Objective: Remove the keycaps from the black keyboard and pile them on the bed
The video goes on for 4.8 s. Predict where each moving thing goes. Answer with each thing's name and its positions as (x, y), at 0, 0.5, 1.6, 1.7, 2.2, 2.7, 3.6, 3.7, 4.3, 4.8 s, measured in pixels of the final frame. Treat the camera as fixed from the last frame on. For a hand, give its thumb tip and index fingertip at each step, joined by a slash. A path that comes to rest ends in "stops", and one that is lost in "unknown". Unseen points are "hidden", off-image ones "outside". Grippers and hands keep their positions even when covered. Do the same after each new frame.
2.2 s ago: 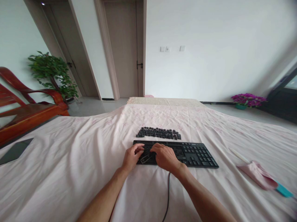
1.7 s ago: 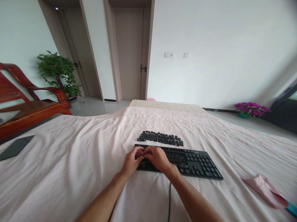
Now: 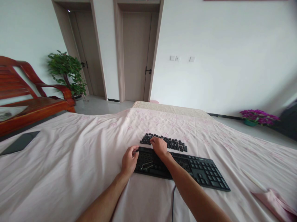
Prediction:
small metal prying tool: (148, 165) (148, 165) (148, 165) (148, 165) (148, 165) (149, 165) (150, 161) (151, 161) (156, 165) (151, 170)
left hand: (137, 152)/(139, 146) (137, 152)/(139, 147) (137, 153)/(140, 149) (137, 153)/(140, 149) (137, 153)/(140, 149) (137, 153)/(140, 150) (146, 161)/(150, 160) (149, 163)/(152, 162) (154, 167)/(153, 166) (149, 162)/(151, 157)
right hand: (153, 142)/(151, 142) (149, 140)/(148, 141) (153, 140)/(152, 141) (153, 141)/(152, 142) (160, 159)/(151, 157) (161, 161)/(156, 162) (154, 161)/(151, 164) (155, 160)/(152, 163) (160, 163)/(155, 165) (154, 166)/(148, 165)

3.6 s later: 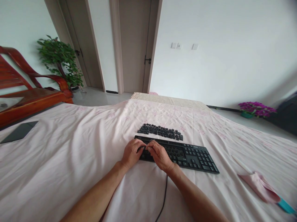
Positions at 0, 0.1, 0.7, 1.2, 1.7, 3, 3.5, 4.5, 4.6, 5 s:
small metal prying tool: (147, 148) (147, 148) (152, 151) (148, 156) (147, 143) (154, 130) (155, 128) (150, 148) (150, 149) (153, 150)
black keycap: hidden hidden hidden (144, 148) (146, 145) (152, 134) hidden hidden hidden hidden
left hand: (143, 148)/(147, 147) (145, 150)/(149, 149) (150, 153)/(150, 153) (146, 149)/(148, 144) (145, 148)/(144, 137) (137, 142)/(137, 134) (137, 142)/(139, 136) (148, 150)/(151, 150) (150, 152)/(152, 150) (152, 153)/(151, 153)
right hand: (150, 147)/(147, 150) (151, 147)/(148, 150) (156, 149)/(151, 151) (150, 152)/(144, 151) (149, 147)/(149, 148) (153, 133)/(152, 133) (154, 129)/(153, 131) (153, 144)/(148, 147) (152, 145)/(148, 148) (153, 148)/(148, 152)

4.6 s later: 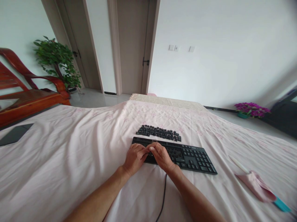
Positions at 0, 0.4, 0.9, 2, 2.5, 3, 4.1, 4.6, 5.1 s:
small metal prying tool: (148, 151) (151, 152) (154, 153) (151, 151) (150, 145) (150, 148) (151, 145) (151, 145) (149, 147)
left hand: (148, 153)/(150, 152) (151, 155)/(150, 154) (152, 154)/(151, 157) (147, 146)/(147, 141) (146, 147)/(148, 143) (146, 146)/(148, 142) (147, 147)/(148, 145) stops
right hand: (150, 147)/(146, 149) (151, 150)/(146, 153) (158, 150)/(153, 156) (150, 150)/(148, 150) (151, 147)/(150, 149) (149, 150)/(148, 150) (152, 147)/(151, 148) (152, 147)/(151, 146) (150, 149)/(150, 150)

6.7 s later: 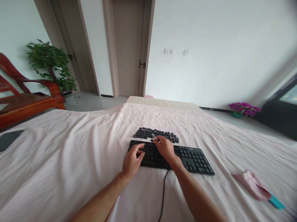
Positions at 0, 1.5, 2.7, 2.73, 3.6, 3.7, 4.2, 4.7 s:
small metal prying tool: (155, 138) (153, 134) hidden hidden hidden hidden hidden (152, 160)
left hand: (142, 153)/(144, 144) (142, 154)/(147, 150) (149, 158)/(150, 159) (149, 158)/(150, 159) (155, 160)/(154, 161) (154, 160)/(154, 160) (146, 158)/(146, 151) (146, 157)/(143, 145)
right hand: (155, 141)/(155, 143) (152, 134)/(152, 137) (148, 156)/(148, 161) (148, 156)/(148, 161) (159, 152)/(157, 163) (158, 154)/(155, 163) (158, 155)/(152, 150) (151, 157)/(147, 153)

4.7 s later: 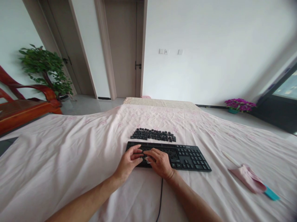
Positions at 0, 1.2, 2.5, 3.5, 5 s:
small metal prying tool: (148, 160) (151, 150) (150, 150) (153, 134) (152, 134)
black keycap: (144, 155) (148, 149) (148, 150) (151, 138) (151, 137)
left hand: (142, 158)/(140, 146) (146, 152)/(148, 143) (146, 152)/(146, 145) (144, 151)/(144, 143) (143, 151)/(144, 144)
right hand: (147, 158)/(143, 153) (151, 151)/(148, 148) (152, 151)/(149, 152) (152, 138)/(152, 138) (151, 134)/(152, 138)

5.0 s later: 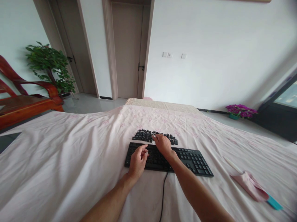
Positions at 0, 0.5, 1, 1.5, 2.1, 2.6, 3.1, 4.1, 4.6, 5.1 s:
small metal prying tool: (155, 136) (158, 154) (152, 156) hidden hidden hidden hidden (154, 160) (154, 156) (158, 148)
black keycap: hidden hidden hidden hidden hidden hidden hidden (151, 155) (152, 155) (156, 150)
left hand: (146, 153)/(147, 146) (147, 155)/(150, 149) (149, 155)/(152, 154) (151, 156)/(153, 154) (157, 161)/(155, 162) (157, 159)/(155, 163) (156, 162)/(156, 159) (149, 156)/(148, 145) stops
right hand: (154, 136)/(155, 140) (158, 147)/(154, 149) (153, 155)/(152, 157) (151, 156)/(151, 162) (156, 155)/(156, 163) (158, 157)/(157, 165) (162, 157)/(156, 163) (154, 156)/(153, 155) (154, 155)/(153, 155) (158, 149)/(157, 148)

